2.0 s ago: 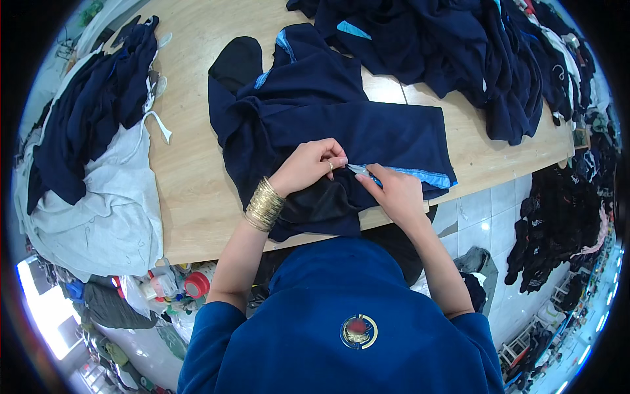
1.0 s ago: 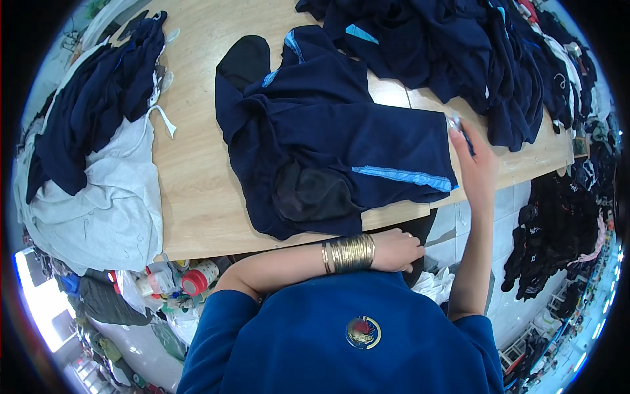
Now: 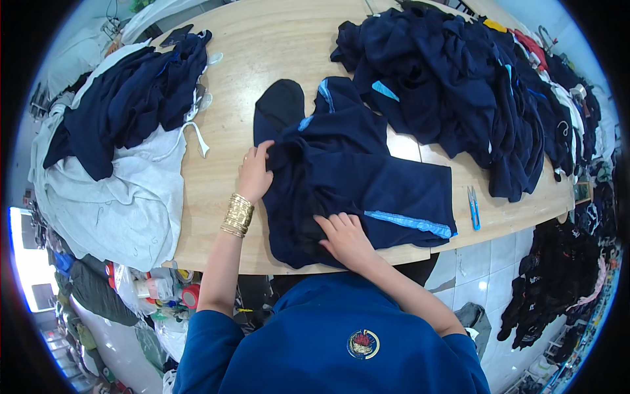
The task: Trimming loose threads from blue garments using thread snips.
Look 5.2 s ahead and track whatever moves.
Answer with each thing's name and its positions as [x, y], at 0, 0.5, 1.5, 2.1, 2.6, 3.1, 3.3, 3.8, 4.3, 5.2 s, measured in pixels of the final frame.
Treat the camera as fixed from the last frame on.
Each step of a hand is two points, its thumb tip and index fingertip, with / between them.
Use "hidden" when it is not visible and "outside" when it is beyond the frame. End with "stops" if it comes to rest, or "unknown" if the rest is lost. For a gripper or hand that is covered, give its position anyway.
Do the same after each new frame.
navy shorts with blue stripes: [340, 177] [334, 193] [331, 204] [349, 202] [352, 200] [375, 201] [359, 179] [425, 140] [328, 171] [361, 155]
left hand: [269, 169]/[273, 151] [297, 144]/[295, 134] [292, 243]/[291, 214] [349, 254]/[347, 230] [345, 231]/[338, 223] [323, 143]/[341, 138] [314, 161]/[301, 139] [302, 165]/[316, 161] [380, 192]/[371, 199] [288, 149]/[310, 141]
right hand: [329, 237]/[325, 222] [371, 254]/[371, 244] [358, 256]/[353, 240] [387, 243]/[378, 237] [363, 253]/[356, 244] [335, 190]/[336, 174] [362, 169]/[361, 148] [531, 127]/[517, 100] [358, 190]/[353, 176] [405, 178]/[411, 157]

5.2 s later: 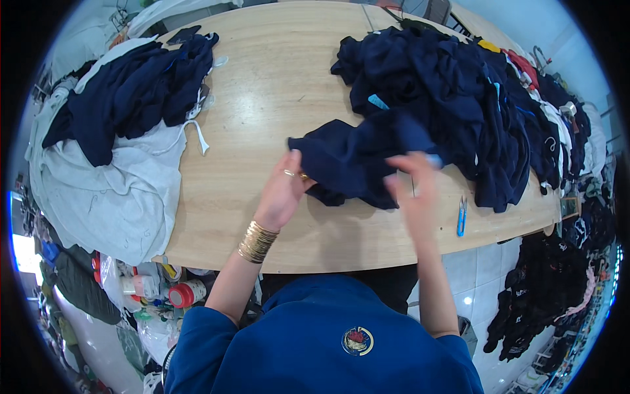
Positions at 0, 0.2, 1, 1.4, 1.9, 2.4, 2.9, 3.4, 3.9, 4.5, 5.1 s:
navy shorts with blue stripes: [359, 160] [363, 169] [389, 155] [378, 135] [367, 133] [280, 100] [110, 101] hidden hidden hidden hidden
left hand: [291, 149]/[312, 144] [340, 157]/[351, 161] [346, 91]/[362, 71] [268, 84]/[298, 68] [278, 98]/[303, 64] [205, 32]/[206, 17] [141, 142]/[134, 135] [341, 209]/[351, 192] [352, 207]/[360, 191] [348, 201]/[356, 187] [338, 205]/[343, 188]
right hand: [399, 182]/[405, 163] [354, 219]/[351, 182] [465, 107]/[467, 97] [495, 135]/[483, 119] [494, 138]/[478, 120] [455, 160]/[447, 150] [417, 217]/[420, 197] [434, 228]/[452, 218] [430, 227]/[448, 219] [428, 223]/[443, 216] [434, 222]/[446, 214]

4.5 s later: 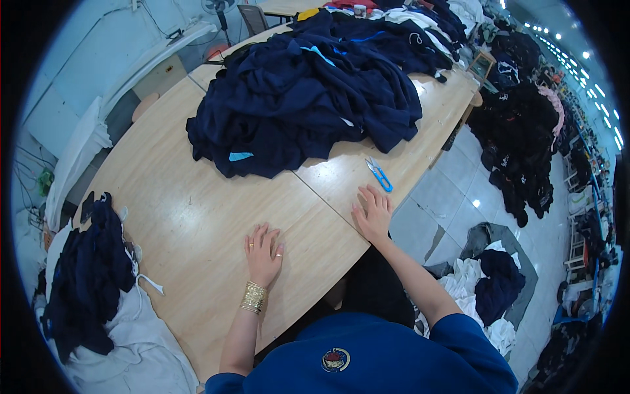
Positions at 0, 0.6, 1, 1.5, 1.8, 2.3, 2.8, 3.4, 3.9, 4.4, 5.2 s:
navy shorts with light blue stripes: hidden [308, 82] [308, 82] [202, 114] [163, 173] [277, 278] [233, 258] [237, 262] [237, 260] [234, 264] [232, 263]
left hand: [281, 247]/[277, 232] [277, 257]/[269, 241] [275, 262]/[266, 248] [275, 258]/[262, 243] [253, 225]/[204, 210] [201, 283]/[171, 254] [235, 306]/[230, 294] [276, 303]/[274, 294] [243, 284]/[247, 295] [243, 285]/[249, 293] [294, 277]/[298, 280]
right hand: [356, 207]/[363, 189] [359, 202]/[362, 187] [293, 84]/[297, 70] [165, 83]/[176, 82] [166, 69]/[136, 68] [384, 64]/[363, 42] [335, 260]/[330, 248] [325, 285]/[324, 282] [324, 254]/[322, 261] [325, 250]/[321, 256] [313, 258]/[312, 266]

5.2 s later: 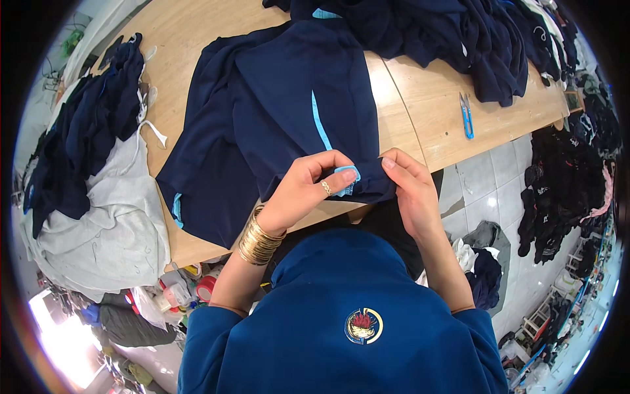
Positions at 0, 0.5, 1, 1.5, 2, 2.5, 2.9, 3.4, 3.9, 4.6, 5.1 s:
blue thread snips: [467, 116] [467, 116] [467, 116] [462, 111] [439, 136] [409, 206] [394, 200] [392, 200] [392, 199] stops
navy shorts with light blue stripes: [276, 123] [276, 123] [277, 119] [269, 110] [283, 113] [279, 108] stops
left hand: [355, 172]/[354, 177] [349, 174]/[356, 179] [345, 168]/[350, 175] [265, 168]/[283, 162] [358, 164]/[367, 165] [363, 159]/[372, 146] [364, 163]/[369, 152] [364, 166]/[368, 154] [364, 164]/[370, 153] [365, 163]/[369, 155] [372, 158]/[371, 161]
right hand: [386, 160]/[379, 169] [370, 168]/[362, 178] [375, 191]/[376, 176] [459, 115]/[468, 107] [447, 124]/[442, 130] [420, 193]/[415, 194] [401, 194]/[401, 195] [400, 192]/[401, 196] [401, 190]/[401, 195] [403, 186]/[401, 196] [403, 182]/[403, 190]

